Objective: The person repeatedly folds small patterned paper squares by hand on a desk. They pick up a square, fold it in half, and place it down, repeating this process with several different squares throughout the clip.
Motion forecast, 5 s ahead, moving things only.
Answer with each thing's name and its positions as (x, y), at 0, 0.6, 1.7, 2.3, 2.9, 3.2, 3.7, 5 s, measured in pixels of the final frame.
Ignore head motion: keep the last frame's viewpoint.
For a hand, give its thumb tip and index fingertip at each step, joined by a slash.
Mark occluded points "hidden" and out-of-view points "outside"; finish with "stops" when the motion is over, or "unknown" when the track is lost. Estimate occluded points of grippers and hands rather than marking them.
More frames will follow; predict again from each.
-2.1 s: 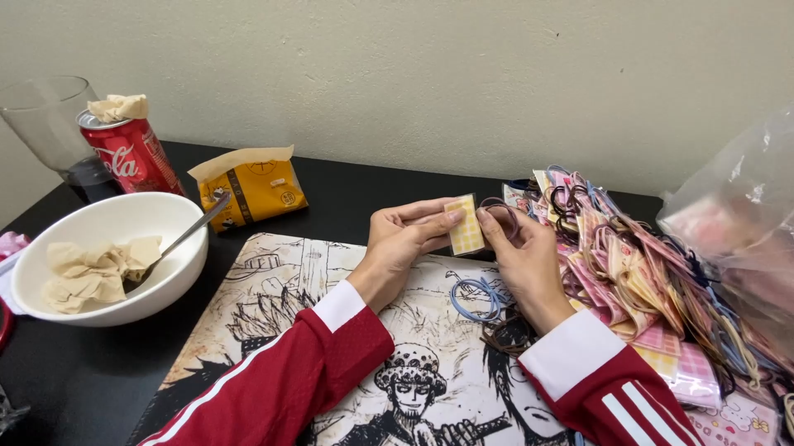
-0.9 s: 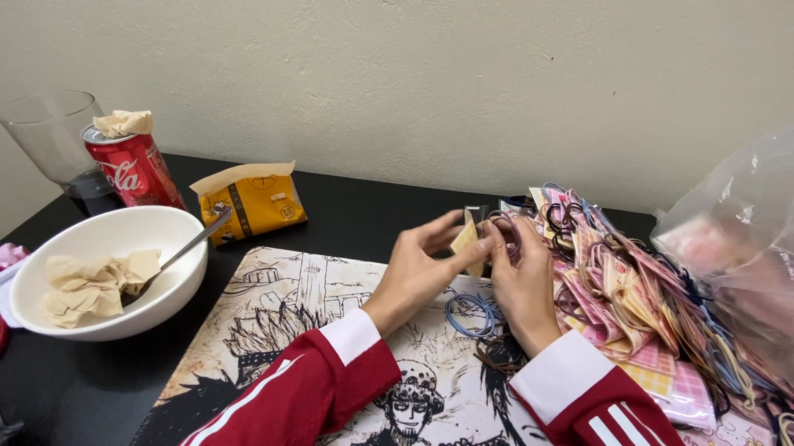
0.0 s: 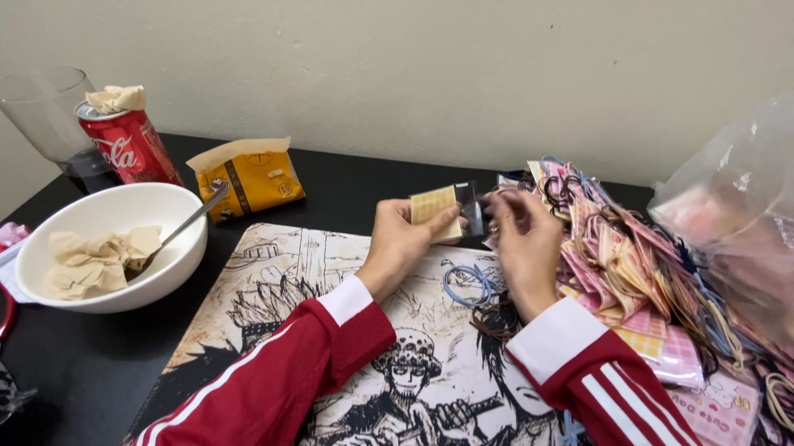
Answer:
dark purple hair ties: (502, 202) (480, 205) (480, 198) (483, 201) (478, 195) (484, 202) (485, 197) (467, 188)
left hand: (471, 209)/(461, 214) (472, 222)/(465, 205) (479, 236)/(462, 212) (472, 221)/(465, 205) (472, 225)/(463, 196) (473, 234)/(464, 199) (472, 222)/(461, 200) (461, 199)/(448, 197)
right hand: (494, 198)/(490, 197) (466, 207)/(469, 196) (462, 205)/(474, 195) (468, 203)/(480, 194) (467, 197)/(473, 191) (469, 200)/(477, 194) (473, 200)/(480, 195) (456, 208)/(462, 196)

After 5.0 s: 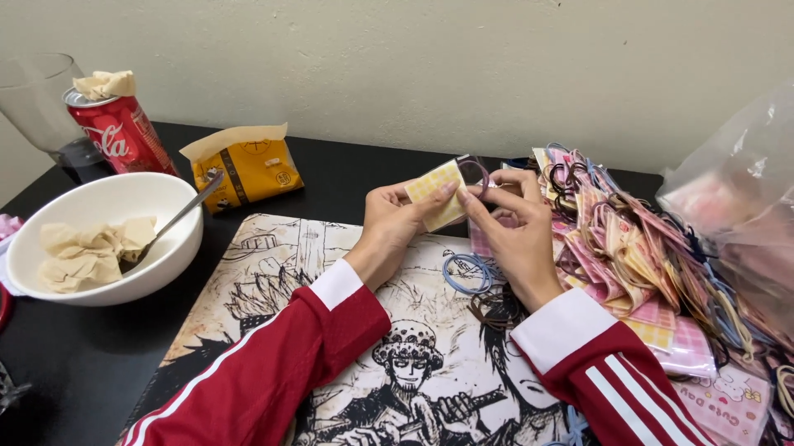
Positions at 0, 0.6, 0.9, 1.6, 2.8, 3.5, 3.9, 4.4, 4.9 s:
yellow checkered packet: (438, 195) (441, 184) (448, 187) (462, 192) (463, 190) (466, 208) (466, 211) (465, 208) (472, 204)
left hand: (462, 188)/(450, 186) (457, 184)/(444, 179) (464, 191)/(450, 183) (466, 184)/(461, 183) (461, 181)/(457, 177) (474, 204)/(465, 181) (465, 190)/(460, 179) (459, 196)/(457, 178) (465, 208)/(462, 174)
right hand: (458, 197)/(464, 185) (467, 189)/(474, 178) (456, 196)/(460, 198) (458, 197)/(457, 198) (456, 200)/(457, 197) (487, 184)/(493, 173) (486, 182)/(493, 174) (513, 168)/(488, 183) (493, 178)/(496, 176)

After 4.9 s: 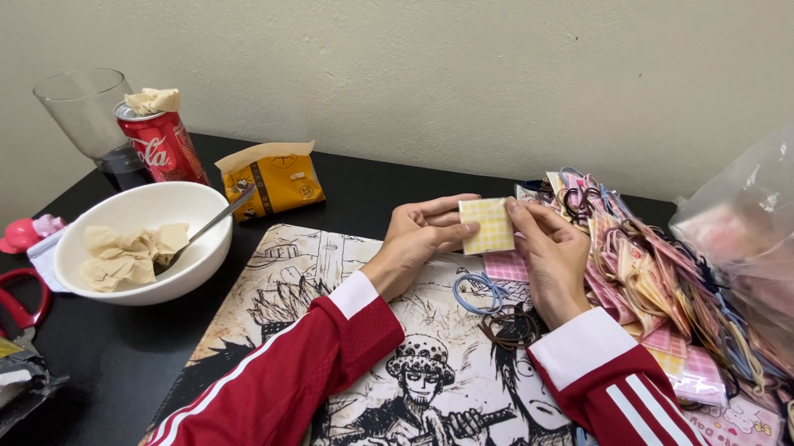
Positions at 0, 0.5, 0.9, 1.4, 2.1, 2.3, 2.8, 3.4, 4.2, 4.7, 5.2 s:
yellow checkered packet: (486, 225) (486, 227) (488, 227) (488, 226) (481, 220) (478, 222) (464, 223) (519, 210) outside outside hidden
light blue hair ties: (479, 294) (479, 294) (479, 294) (479, 294) (479, 294) (479, 294) (479, 294) (479, 294) (479, 294) (479, 294) (533, 188)
left hand: (480, 230)/(477, 196) (483, 231)/(478, 203) (478, 210)/(476, 205) (475, 208)/(472, 204) (467, 202)/(465, 200) (479, 207)/(471, 195) (472, 206)/(467, 206) (461, 191)/(478, 198) (483, 219)/(495, 232) (478, 217)/(485, 226) (504, 277)/(493, 237)
right hand: (508, 202)/(510, 200) (507, 201)/(513, 201) (509, 201)/(514, 200) (507, 200)/(513, 200) (498, 207)/(501, 205) (498, 206)/(500, 206) (484, 208)/(488, 207) (547, 190)/(546, 188) outside (492, 290)/(496, 284) (552, 192)/(552, 169)

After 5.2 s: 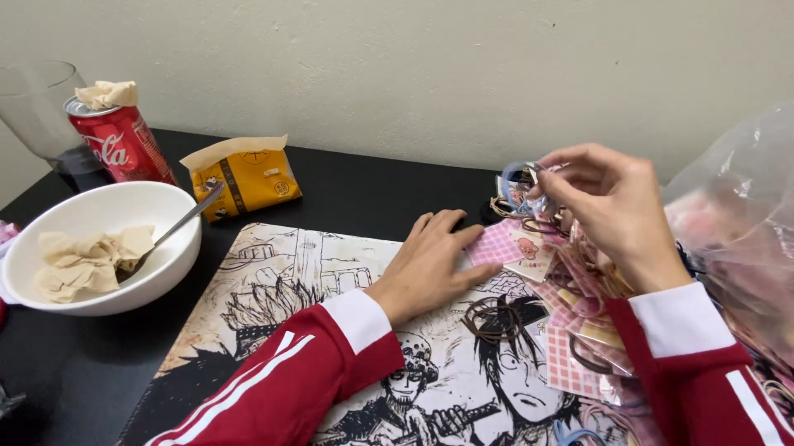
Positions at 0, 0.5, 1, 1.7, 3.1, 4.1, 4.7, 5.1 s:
light blue hair ties: (520, 181) (474, 215) (507, 198) (502, 199) (493, 210) (521, 204) (493, 203) (514, 195)
pink checkered packet: (494, 245) (480, 250) (473, 217) (451, 209) (468, 219) (477, 217) (461, 204) (435, 208)
left hand: (492, 272)/(480, 231) (485, 270)/(482, 244) (469, 224)/(463, 207) (460, 217)/(457, 199) (476, 229)/(478, 195) (456, 220)/(470, 193) (463, 216)/(449, 182) (460, 210)/(458, 212)
right hand: (538, 185)/(538, 161) (474, 218)/(484, 198) (492, 204)/(496, 204) (481, 214)/(483, 204) (477, 222)/(485, 215) (504, 215)/(507, 203) (478, 220)/(482, 210) (495, 208)/(493, 200)

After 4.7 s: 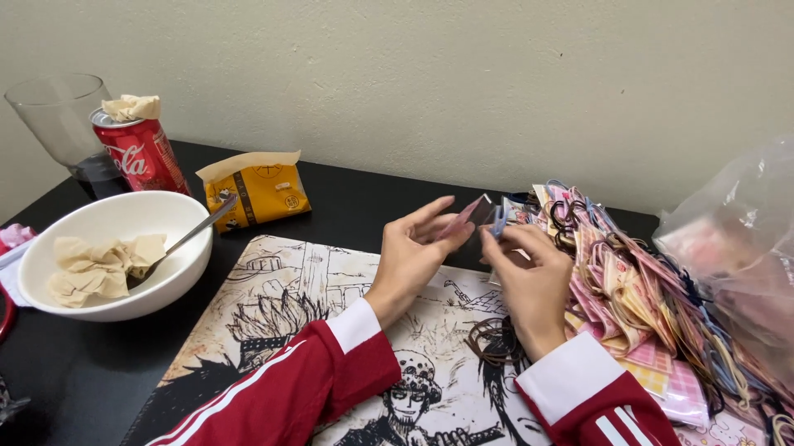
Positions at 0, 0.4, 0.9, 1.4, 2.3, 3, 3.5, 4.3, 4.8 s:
light blue hair ties: (499, 219) (520, 212) (498, 221) (497, 221) (485, 226) (506, 218) (501, 220) hidden hidden
pink checkered packet: (466, 219) (441, 222) (458, 235) (452, 238) (442, 236) (469, 232) (470, 232) (480, 246) (477, 241)
left hand: (468, 231)/(456, 197) (466, 225)/(464, 227) (480, 246)/(475, 224) (488, 256)/(483, 231) (487, 245)/(482, 244) (470, 229)/(465, 220) (469, 229)/(463, 220) (479, 242)/(478, 229) (473, 237)/(470, 224)
right hand: (484, 235)/(487, 225) (501, 224)/(498, 215) (483, 239)/(489, 237) (484, 238)/(488, 231) (460, 240)/(473, 234) (482, 227)/(485, 222) (480, 235)/(480, 230) (482, 229)/(474, 234) (470, 236)/(466, 244)

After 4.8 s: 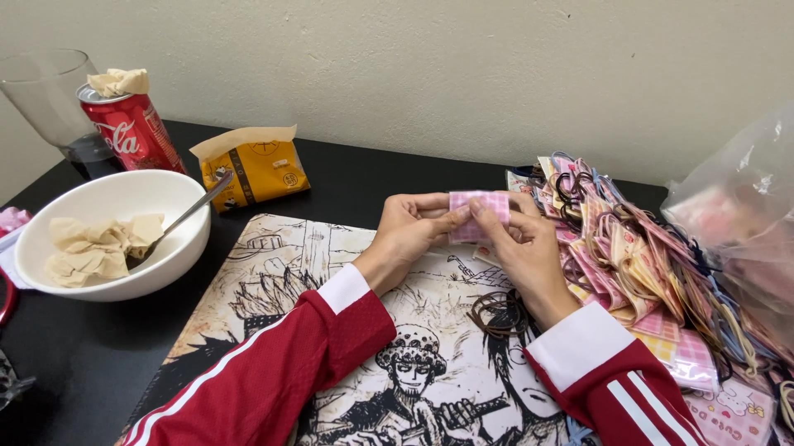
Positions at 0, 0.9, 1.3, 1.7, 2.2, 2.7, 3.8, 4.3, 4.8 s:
left hand: (474, 212)/(472, 199) (475, 203)/(472, 193) (467, 201)/(466, 188) (464, 200)/(463, 185) (472, 211)/(468, 185) (473, 214)/(471, 188) stops
right hand: (472, 210)/(467, 219) (501, 199)/(510, 184) (499, 198)/(514, 189) (498, 200)/(509, 191) (539, 179)/(505, 196) (510, 191)/(506, 201) (505, 197)/(512, 191) (501, 200)/(511, 193) (488, 202)/(494, 198)

